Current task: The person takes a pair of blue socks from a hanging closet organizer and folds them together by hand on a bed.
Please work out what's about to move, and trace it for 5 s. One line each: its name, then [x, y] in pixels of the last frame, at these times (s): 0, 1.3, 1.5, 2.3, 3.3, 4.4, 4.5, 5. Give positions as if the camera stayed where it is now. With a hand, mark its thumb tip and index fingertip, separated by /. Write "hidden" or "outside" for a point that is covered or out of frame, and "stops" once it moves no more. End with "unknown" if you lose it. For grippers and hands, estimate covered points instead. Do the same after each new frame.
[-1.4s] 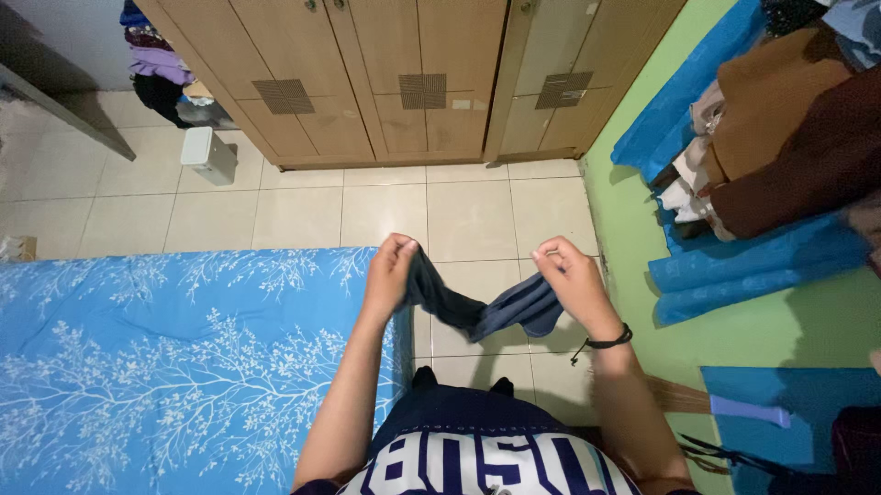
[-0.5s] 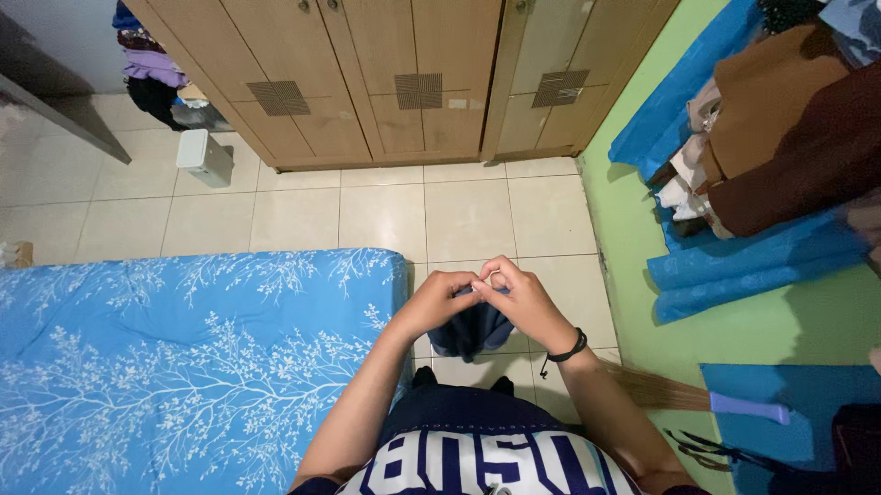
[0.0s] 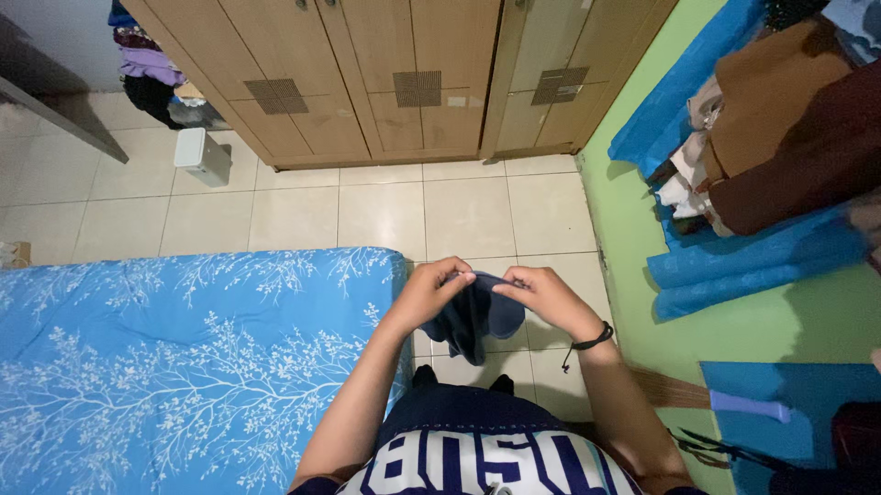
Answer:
left hand: [472, 278]/[468, 279] [481, 270]/[485, 260] [486, 270]/[490, 256] [495, 290]/[493, 264] [482, 276]/[486, 265] [482, 271]/[491, 261] [481, 270]/[490, 260] [476, 263]/[484, 256]
right hand: [495, 290]/[504, 294] [503, 249]/[495, 265] [502, 251]/[490, 265] [507, 253]/[499, 263] [509, 255]/[510, 267] [486, 291]/[488, 280] [486, 289]/[489, 280] [493, 284]/[488, 279]

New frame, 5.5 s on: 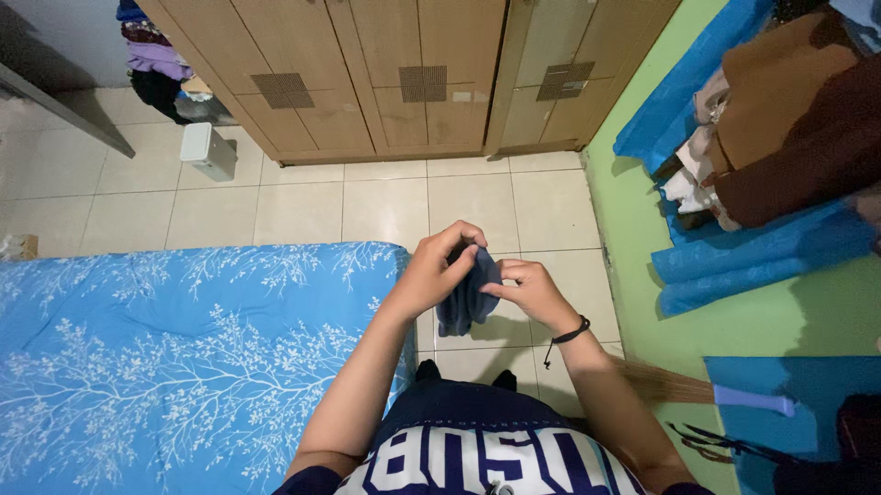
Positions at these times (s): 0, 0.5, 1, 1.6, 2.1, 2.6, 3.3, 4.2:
dark blue cloth garment: [469, 294] [469, 289] [474, 311] [471, 306] [463, 298] [459, 292] [439, 275] [468, 302]
left hand: [474, 249]/[480, 243] [452, 247]/[459, 237] [497, 294]/[486, 251] [483, 277]/[481, 276] [479, 261]/[478, 263] [465, 248]/[463, 249] [407, 222]/[405, 222] [465, 273]/[466, 256]
right hand: [484, 290]/[487, 285] [510, 275]/[507, 275] [500, 282]/[496, 278] [497, 280]/[498, 283] [494, 291]/[489, 288] [489, 301]/[486, 299] [508, 278]/[507, 291] [486, 279]/[495, 289]

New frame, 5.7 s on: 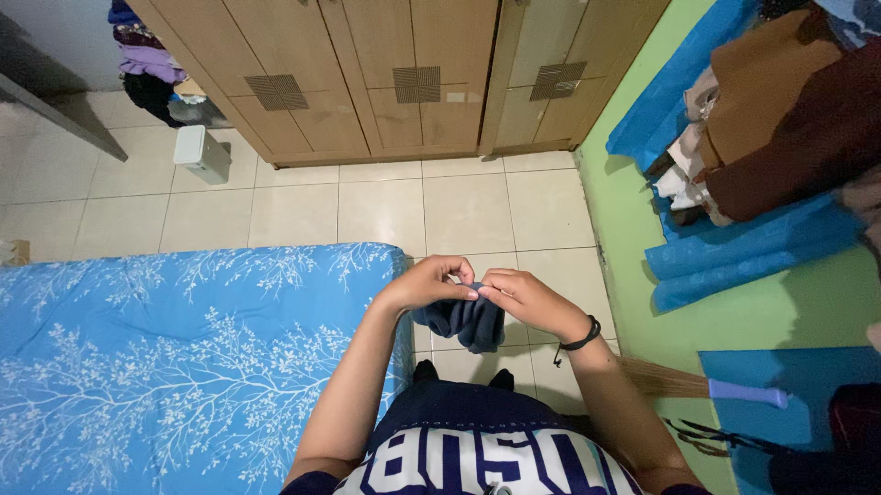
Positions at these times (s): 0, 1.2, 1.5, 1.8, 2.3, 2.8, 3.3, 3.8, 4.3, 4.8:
dark blue cloth garment: [465, 318] [465, 306] [466, 301] [463, 300] [459, 280] [455, 276] [458, 274] [461, 287] [464, 312] [468, 309]
left hand: [473, 296]/[469, 290] [475, 277]/[473, 280] [469, 269]/[465, 272] [469, 266]/[466, 270] [433, 248]/[432, 250] [410, 243]/[408, 243] [408, 243]/[406, 241] [429, 265]/[425, 261] [488, 292]/[488, 265] [479, 282]/[482, 278]
right hand: [481, 294]/[489, 298] [486, 293]/[488, 293] [493, 295]/[496, 295] [489, 306]/[490, 302] [522, 268]/[517, 259] [529, 265]/[523, 255] [527, 267]/[520, 254] [514, 276]/[504, 248] [490, 282]/[488, 263] [492, 286]/[494, 276]

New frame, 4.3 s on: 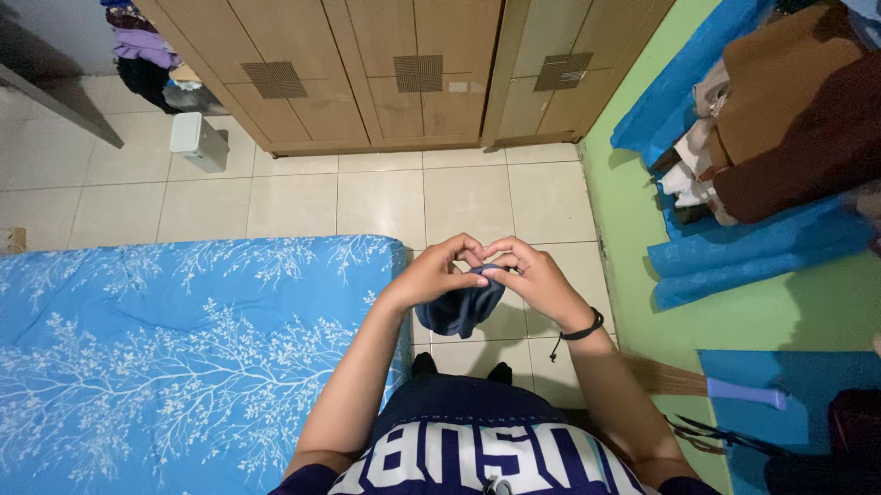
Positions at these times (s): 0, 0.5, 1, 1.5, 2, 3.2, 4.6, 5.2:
dark blue cloth garment: [461, 304] [465, 300] [467, 299] [464, 297] [460, 293] [459, 286] [450, 266] [462, 279]
left hand: [485, 283]/[485, 256] [476, 273]/[479, 269] [480, 268]/[477, 267] [475, 268]/[473, 269] [465, 262]/[463, 261] [464, 265]/[462, 265] [392, 236]/[390, 231] [435, 255]/[430, 243]
right hand: [487, 273]/[485, 253] [490, 276]/[491, 267] [490, 274]/[497, 270] [486, 275]/[491, 269] [487, 279]/[490, 272] [510, 257]/[509, 246] [532, 245]/[526, 238] [505, 258]/[498, 248]

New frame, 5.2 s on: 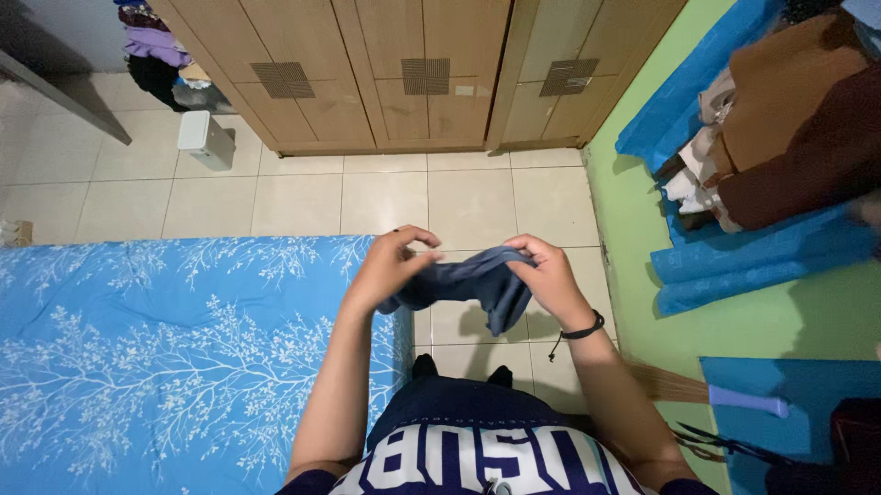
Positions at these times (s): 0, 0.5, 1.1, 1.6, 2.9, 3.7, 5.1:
dark blue cloth garment: [465, 281] [478, 300] [475, 277] [464, 283] [437, 258] stops
left hand: [439, 256]/[434, 244] [478, 266]/[487, 251] [471, 254]/[478, 248] [468, 253]/[471, 244] [405, 222]/[407, 214] [389, 216]/[391, 210] [381, 215]/[383, 208]
right hand: [508, 260]/[502, 250] [493, 266]/[491, 253] [496, 271]/[499, 250] [490, 273]/[502, 259] [495, 280]/[505, 268] [533, 259]/[536, 250] [543, 251]/[546, 243]

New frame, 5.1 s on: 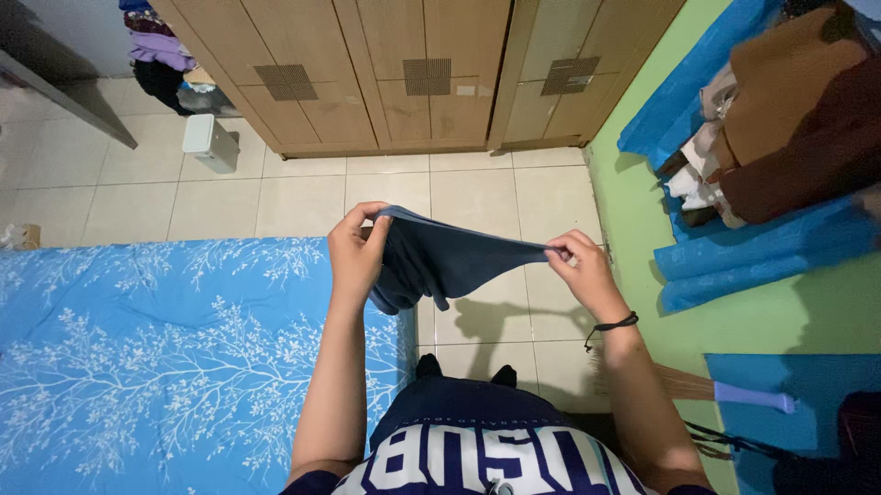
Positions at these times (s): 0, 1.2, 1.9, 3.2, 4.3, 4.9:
dark blue cloth garment: [440, 256] [483, 298] [452, 292] [456, 294] [457, 296] [451, 317]
left hand: [387, 217]/[388, 210] [402, 245]/[402, 204] [443, 249]/[452, 219] [446, 257]/[452, 234] [439, 279]/[455, 251] [451, 281]/[466, 262]
right hand: [548, 254]/[551, 246] [576, 239]/[569, 242] [479, 289]/[483, 296] [479, 288]/[485, 289] [474, 307]/[481, 302] [463, 309]/[472, 308]

